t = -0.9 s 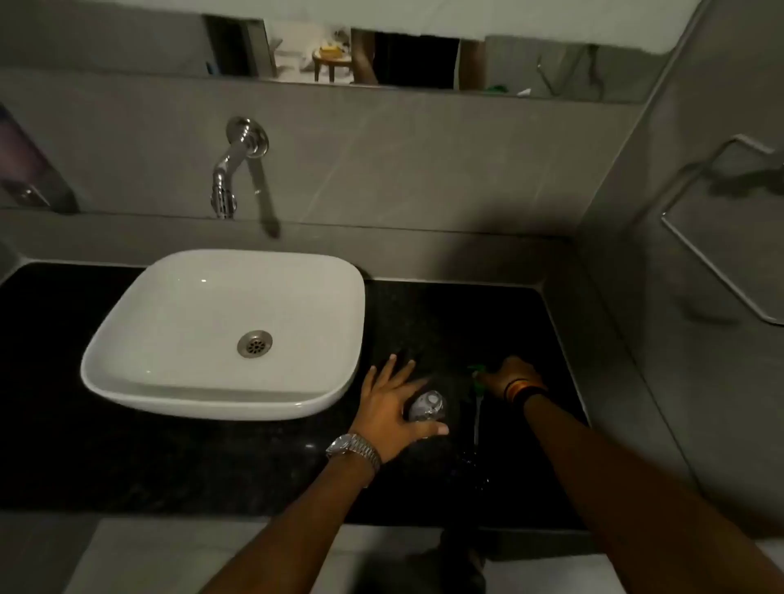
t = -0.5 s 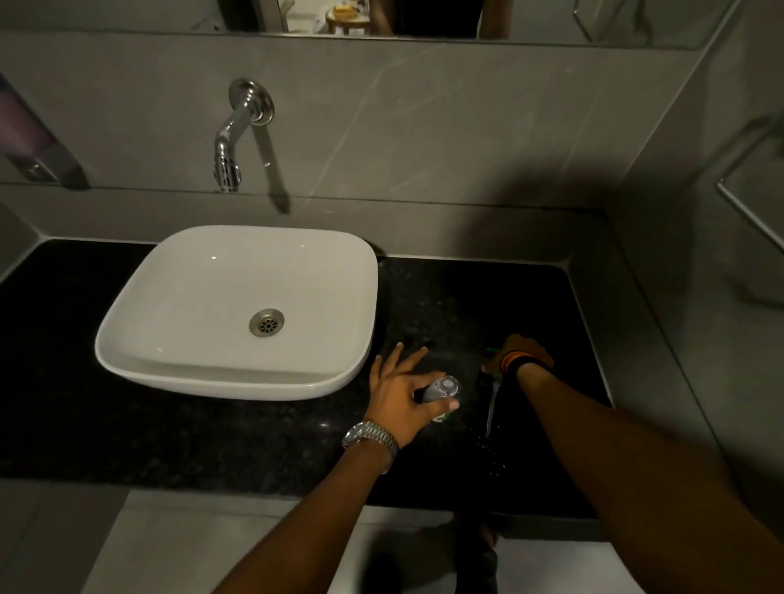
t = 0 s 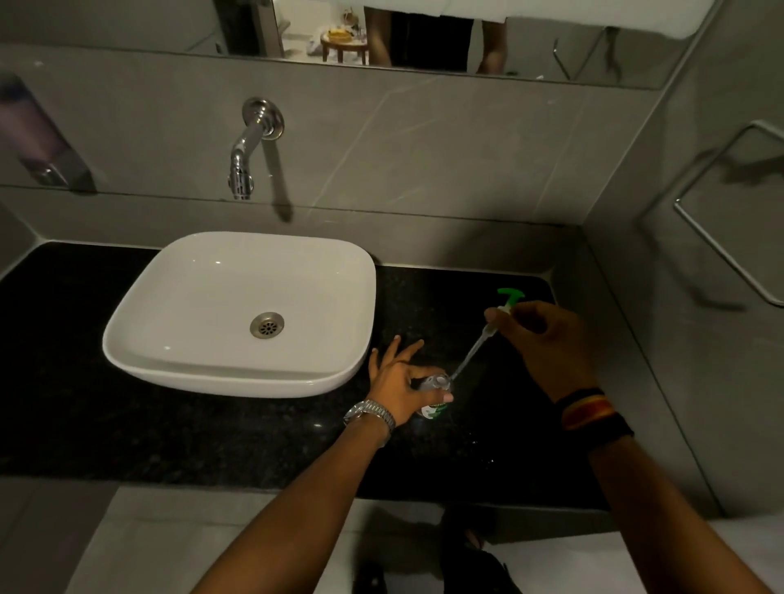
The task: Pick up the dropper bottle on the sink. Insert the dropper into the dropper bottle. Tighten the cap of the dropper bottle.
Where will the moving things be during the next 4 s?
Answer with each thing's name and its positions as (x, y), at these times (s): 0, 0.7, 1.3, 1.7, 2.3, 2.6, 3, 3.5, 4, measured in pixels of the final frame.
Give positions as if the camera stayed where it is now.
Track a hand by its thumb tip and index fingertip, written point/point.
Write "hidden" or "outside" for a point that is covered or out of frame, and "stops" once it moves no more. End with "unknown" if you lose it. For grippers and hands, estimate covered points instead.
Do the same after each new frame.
green pump cap with clear tube: (502, 309) (446, 360) (441, 369) (447, 372) (442, 368) (444, 369) (444, 369) (444, 379) (444, 380)
right hand: (490, 315)/(498, 322) (443, 373)/(449, 361) (437, 387)/(445, 374) (438, 389)/(450, 381) (434, 389)/(444, 368) (432, 388)/(449, 376) (435, 387)/(443, 374) (448, 375)/(461, 377) (442, 379)/(455, 394)

